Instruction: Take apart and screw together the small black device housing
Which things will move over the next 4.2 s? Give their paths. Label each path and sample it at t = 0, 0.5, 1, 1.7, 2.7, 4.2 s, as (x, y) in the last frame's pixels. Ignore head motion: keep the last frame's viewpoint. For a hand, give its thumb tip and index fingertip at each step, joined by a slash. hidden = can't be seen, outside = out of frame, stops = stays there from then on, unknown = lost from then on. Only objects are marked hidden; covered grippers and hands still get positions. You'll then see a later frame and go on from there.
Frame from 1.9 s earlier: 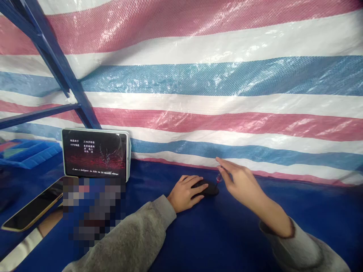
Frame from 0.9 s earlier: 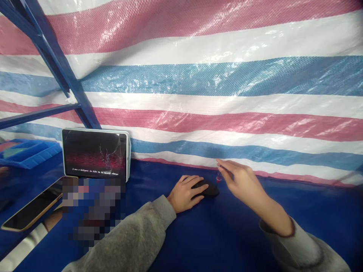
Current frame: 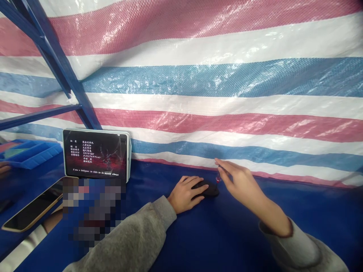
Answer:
small red and clear screwdriver: (218, 178) (217, 177) (217, 178) (218, 179) (207, 212) (204, 215)
left hand: (204, 197)/(209, 187) (204, 197)/(209, 187) (204, 197)/(209, 187) (204, 197)/(209, 187) (200, 190)/(202, 178) (197, 187)/(199, 189)
right hand: (220, 168)/(213, 160) (219, 168)/(214, 160) (218, 168)/(213, 163) (219, 169)/(214, 159) (220, 209)/(213, 210) (208, 193)/(206, 182)

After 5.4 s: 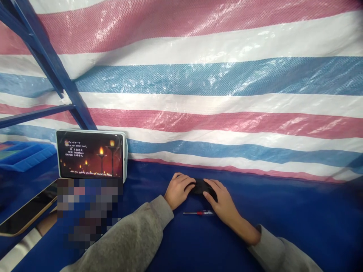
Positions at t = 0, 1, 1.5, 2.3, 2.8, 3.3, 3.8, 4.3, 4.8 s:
small red and clear screwdriver: (200, 213) (200, 213) (200, 213) (200, 213) (202, 216) (215, 174) (214, 175) stops
left hand: (195, 184)/(197, 184) (193, 184)/(198, 184) (199, 196)/(202, 183) (202, 197)/(203, 182) (200, 192)/(203, 182) (201, 196)/(204, 183) stops
right hand: (205, 192)/(204, 181) (205, 192)/(203, 181) (205, 191)/(204, 180) (209, 186)/(206, 179) (217, 218)/(213, 216) (215, 166)/(217, 172) (215, 169)/(216, 175) stops

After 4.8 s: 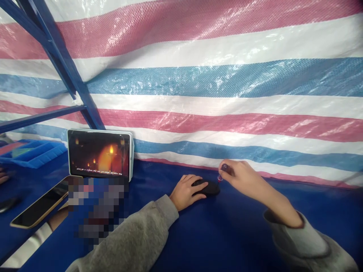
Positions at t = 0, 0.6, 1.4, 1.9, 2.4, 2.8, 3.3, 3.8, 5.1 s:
right hand: (223, 171)/(222, 177) (225, 171)/(215, 173) (225, 173)/(214, 169) (225, 172)/(215, 168) (224, 172)/(211, 167) (223, 170)/(212, 166) (224, 170)/(213, 168) (224, 168)/(215, 166) (223, 169)/(217, 165)

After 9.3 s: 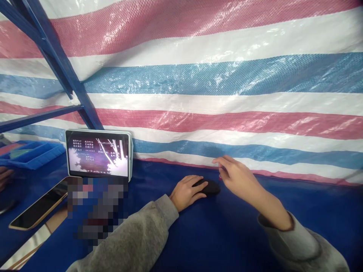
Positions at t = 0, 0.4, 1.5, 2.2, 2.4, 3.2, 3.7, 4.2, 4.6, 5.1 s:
small red and clear screwdriver: (221, 178) (224, 176) (200, 212) stops
black mouse housing shell: (207, 187) (206, 187) (205, 188) (207, 189) (207, 185) (206, 179) (206, 176) stops
small green and brown circuit board: hidden hidden hidden hidden (204, 191) (204, 194) (208, 185) stops
left hand: (207, 197)/(209, 184) (206, 198)/(209, 182) (201, 185)/(203, 179) (201, 202)/(204, 178) (204, 196)/(203, 173) (201, 192)/(205, 189) (203, 189)/(207, 178) (202, 188)/(206, 177) (203, 189)/(205, 176) (204, 189)/(205, 180)
right hand: (223, 169)/(214, 164) (226, 168)/(217, 164) (209, 192)/(206, 180) (210, 194)/(209, 182) (215, 185)/(212, 177) (216, 184)/(212, 177) (210, 190)/(209, 179) (212, 189)/(211, 177) (214, 186)/(215, 197) (215, 186)/(214, 197)

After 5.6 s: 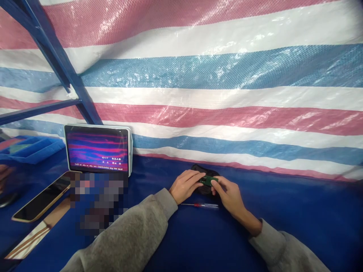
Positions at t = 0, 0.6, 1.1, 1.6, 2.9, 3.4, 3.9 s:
small green and brown circuit board: (208, 181) (207, 181) (206, 179) (207, 179) (203, 187) stops
left hand: (202, 185)/(206, 175) (201, 183)/(205, 175) (201, 183)/(203, 172) (203, 185)/(203, 173) (201, 187)/(198, 183) (202, 188)/(199, 183) (202, 185)/(202, 168)
right hand: (213, 181)/(211, 187) (211, 183)/(209, 185) (212, 183)/(210, 171) (213, 183)/(214, 193) (216, 179)/(211, 182) (215, 181)/(211, 176) (217, 171)/(212, 177)

